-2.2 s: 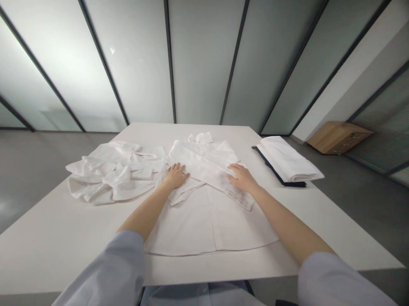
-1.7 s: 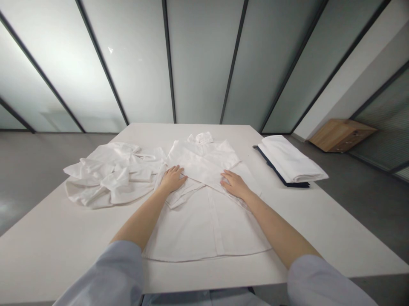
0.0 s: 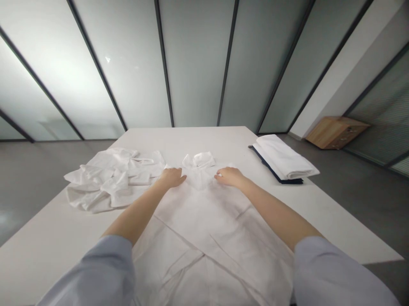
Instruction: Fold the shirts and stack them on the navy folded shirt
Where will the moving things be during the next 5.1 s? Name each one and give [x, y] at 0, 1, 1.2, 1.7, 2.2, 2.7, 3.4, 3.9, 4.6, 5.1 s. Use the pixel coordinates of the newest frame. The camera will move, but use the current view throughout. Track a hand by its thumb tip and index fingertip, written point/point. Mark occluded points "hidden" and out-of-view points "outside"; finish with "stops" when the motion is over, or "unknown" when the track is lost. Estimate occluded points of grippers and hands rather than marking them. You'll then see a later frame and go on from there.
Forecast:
white long-sleeved shirt: [206, 247] [205, 244] [205, 245] [206, 234] [203, 215] [204, 204] [203, 183] [202, 178] stops
left hand: [185, 176]/[180, 173] [179, 174]/[185, 175] [188, 173]/[189, 167] [199, 181]/[192, 170] [200, 172]/[193, 164] [198, 179]/[190, 171] [196, 179]/[189, 171] [193, 175]/[187, 167] [189, 181]/[185, 176] [188, 180]/[184, 182]
right hand: [215, 176]/[217, 176] [219, 168]/[215, 169] [212, 167]/[210, 164] [203, 175]/[207, 167] [200, 176]/[205, 169] [201, 171]/[204, 164] [204, 172]/[208, 165] [209, 179]/[212, 172] [211, 180]/[212, 174] [216, 181]/[217, 181]

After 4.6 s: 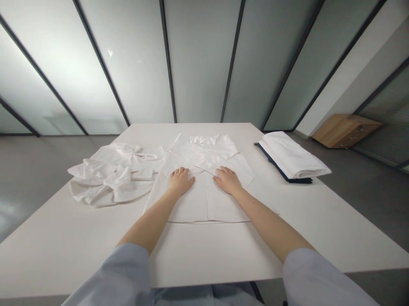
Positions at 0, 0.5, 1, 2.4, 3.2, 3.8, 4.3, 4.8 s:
white long-sleeved shirt: [204, 174] [205, 174] [205, 167] [206, 163] [205, 162] stops
left hand: [193, 178]/[188, 172] [191, 177]/[188, 179] [196, 181]/[190, 177] [200, 186]/[196, 182] [204, 205]/[200, 184] [199, 194]/[207, 191] [190, 190]/[195, 185] [163, 188]/[172, 183]
right hand: [215, 177]/[216, 171] [220, 178]/[221, 179] [213, 181]/[216, 174] [213, 184]/[213, 179] [216, 186]/[214, 181] [214, 185]/[212, 181] [221, 197]/[213, 187] [255, 192]/[241, 185]

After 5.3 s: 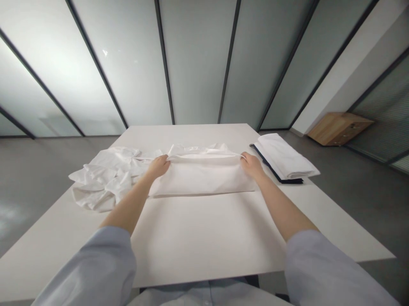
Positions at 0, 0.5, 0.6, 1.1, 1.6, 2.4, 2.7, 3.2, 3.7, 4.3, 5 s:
white long-sleeved shirt: [203, 172] [204, 194] [205, 196] [205, 175] [204, 177] [204, 169] [204, 169] [204, 170] [205, 177] [204, 180] [204, 182]
left hand: [167, 163]/[169, 162] [169, 181]/[169, 184] [166, 181]/[168, 185] [171, 155]/[169, 155] [191, 166]/[186, 159] [202, 180]/[196, 171] [196, 179]/[191, 170] [186, 180]/[181, 172] [192, 184]/[190, 177] [196, 183]/[192, 180] [187, 166]/[183, 162]
right hand: [242, 160]/[238, 160] [241, 181]/[241, 183] [245, 182]/[245, 185] [240, 155]/[239, 155] [216, 163]/[218, 158] [206, 171]/[208, 165] [211, 179]/[213, 172] [233, 174]/[237, 168] [210, 178]/[216, 170] [220, 169]/[228, 165] [225, 170]/[226, 166]

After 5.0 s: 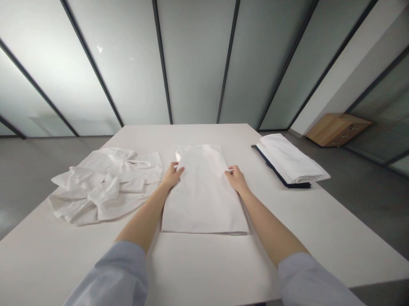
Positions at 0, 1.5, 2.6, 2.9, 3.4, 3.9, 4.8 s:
white long-sleeved shirt: [203, 185] [203, 184] [202, 158] [200, 171] [200, 173] [200, 173] [199, 178]
left hand: [184, 168]/[180, 164] [179, 177]/[182, 172] [174, 169]/[178, 161] [175, 190]/[179, 180] [177, 183]/[175, 176] [174, 184]/[177, 178] [170, 174]/[168, 170]
right hand: [226, 172]/[227, 169] [229, 174]/[224, 170] [233, 168]/[226, 158] [228, 186]/[221, 178] [226, 185]/[221, 177] [225, 186]/[220, 180] [225, 176]/[226, 174]

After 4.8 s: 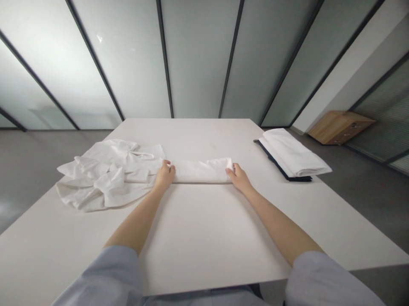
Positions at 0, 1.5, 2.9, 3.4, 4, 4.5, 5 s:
white long-sleeved shirt: [201, 171] [202, 170] [241, 168] [282, 151] [290, 150] [296, 150] [296, 150]
left hand: [173, 166]/[171, 163] [178, 172]/[175, 159] [177, 172]/[174, 161] [176, 171]/[173, 161] [176, 172]/[173, 161] [178, 173]/[178, 167] [179, 174]/[180, 171]
right hand: [227, 169]/[228, 168] [220, 178]/[225, 174] [246, 163]/[252, 168] [288, 144]/[299, 149] [298, 150]/[307, 150] [282, 140]/[279, 136] [219, 175]/[218, 169]

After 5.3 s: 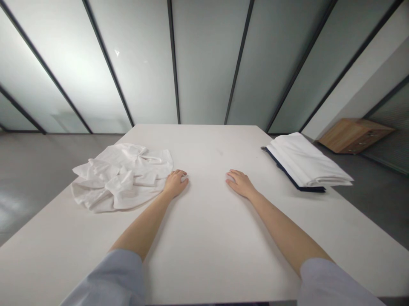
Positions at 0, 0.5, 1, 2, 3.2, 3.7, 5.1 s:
white collared shirt: [122, 177] [121, 177] [131, 176] [198, 165] [206, 172] [209, 176] [207, 189]
left hand: [186, 179]/[187, 176] [174, 176]/[169, 169] [175, 178]/[176, 176] [186, 176]/[182, 173] [190, 179]/[176, 171] [196, 191]/[188, 173] [142, 156]/[137, 153]
right hand: [227, 181]/[226, 175] [228, 181]/[226, 175] [227, 180]/[226, 175] [217, 187]/[215, 190] [229, 177]/[232, 178] [230, 184]/[234, 181] [271, 157]/[274, 154]

